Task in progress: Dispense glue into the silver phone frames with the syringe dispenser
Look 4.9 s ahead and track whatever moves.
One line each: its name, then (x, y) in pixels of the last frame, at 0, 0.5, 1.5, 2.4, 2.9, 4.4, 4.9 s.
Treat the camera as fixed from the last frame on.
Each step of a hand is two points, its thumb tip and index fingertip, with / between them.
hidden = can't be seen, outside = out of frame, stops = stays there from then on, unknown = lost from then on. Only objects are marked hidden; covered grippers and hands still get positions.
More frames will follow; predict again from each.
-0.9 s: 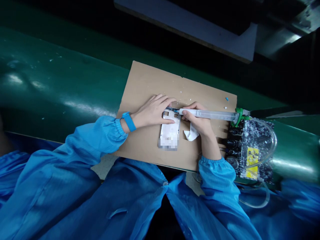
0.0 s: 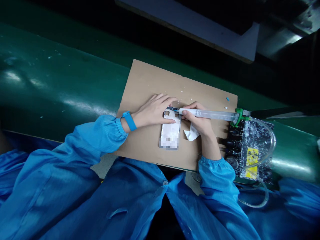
glue syringe with green cap: (210, 115) (210, 115) (210, 114) (210, 114) (221, 111) (253, 111) (220, 105)
silver phone frame: (170, 129) (170, 129) (171, 129) (170, 129) (171, 127) (236, 54) (236, 54)
left hand: (174, 122)/(177, 103) (173, 122)/(177, 103) (174, 122)/(177, 103) (174, 122)/(177, 103) (171, 115)/(173, 95) (164, 85)/(165, 76) (182, 137)/(175, 133)
right hand: (182, 110)/(184, 110) (181, 110)/(183, 110) (181, 110)/(183, 110) (181, 110)/(184, 110) (198, 102)/(195, 106) (221, 107)/(227, 114) (199, 118)/(211, 121)

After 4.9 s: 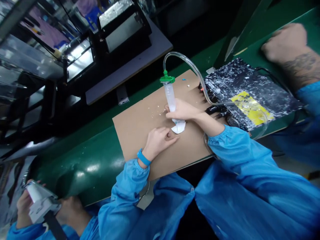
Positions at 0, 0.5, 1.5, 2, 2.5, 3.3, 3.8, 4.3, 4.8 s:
glue syringe with green cap: (170, 97) (167, 107) (167, 108) (171, 104) (192, 88) (189, 85) (189, 83) (176, 76) (203, 90)
silver phone frame: hidden hidden hidden hidden hidden hidden (64, 158) (64, 158) (95, 142)
left hand: (177, 137)/(168, 138) (173, 131)/(172, 131) (172, 132)/(171, 130) (171, 129)/(172, 130) (170, 126)/(167, 135) (136, 120)/(134, 125) (138, 120)/(136, 125) (134, 120)/(135, 123) (103, 140)/(87, 144)
right hand: (169, 116)/(175, 112) (167, 123)/(172, 120) (168, 123)/(173, 119) (167, 120)/(173, 117) (165, 95)/(170, 99) (168, 90)/(173, 88) (168, 90)/(174, 89) (156, 73)/(164, 78) (181, 90)/(183, 88)

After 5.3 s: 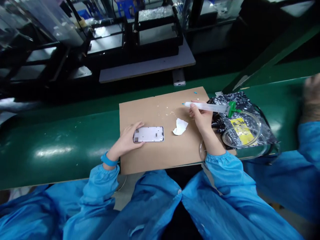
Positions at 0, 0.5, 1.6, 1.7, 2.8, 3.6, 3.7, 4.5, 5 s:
glue syringe with green cap: (210, 107) (196, 136) (177, 143) (177, 143) (178, 142) stops
silver phone frame: (149, 135) (152, 137) (149, 144) stops
left hand: (143, 142)/(142, 123) (156, 135)/(150, 119) (160, 139)/(159, 125) stops
right hand: (191, 103)/(192, 103) (171, 130)/(176, 129) (158, 137)/(162, 135) (158, 136)/(162, 135) (159, 135)/(164, 134) (159, 135)/(165, 135) stops

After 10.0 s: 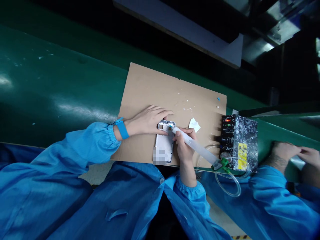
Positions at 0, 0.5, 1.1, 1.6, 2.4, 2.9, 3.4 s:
glue syringe with green cap: (198, 147) (197, 152) (210, 158) (220, 160) (229, 163) (228, 164) (195, 170)
silver phone frame: (164, 143) (154, 70) (181, 62) stops
left hand: (169, 134)/(174, 116) (137, 72)/(132, 66) (144, 83)/(142, 77) (163, 114)/(157, 114) (187, 136)/(182, 135) (174, 101)/(165, 106) (162, 97)/(161, 99)
right hand: (177, 131)/(180, 133) (181, 133)/(181, 133) (199, 138)/(196, 136) (206, 142)/(203, 143) (212, 146)/(206, 146) (200, 137)/(202, 130) (185, 150)/(186, 144)

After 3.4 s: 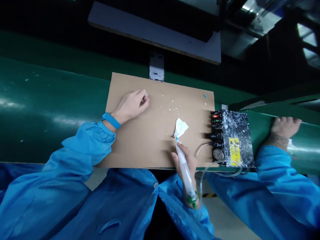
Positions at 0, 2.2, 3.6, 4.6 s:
glue syringe with green cap: (185, 171) (209, 112) hidden (177, 126)
left hand: (146, 101)/(145, 102) (151, 101)/(149, 103) (157, 105)/(158, 104) (156, 108)/(159, 107)
right hand: (174, 150)/(176, 144) (206, 100)/(207, 100) unknown

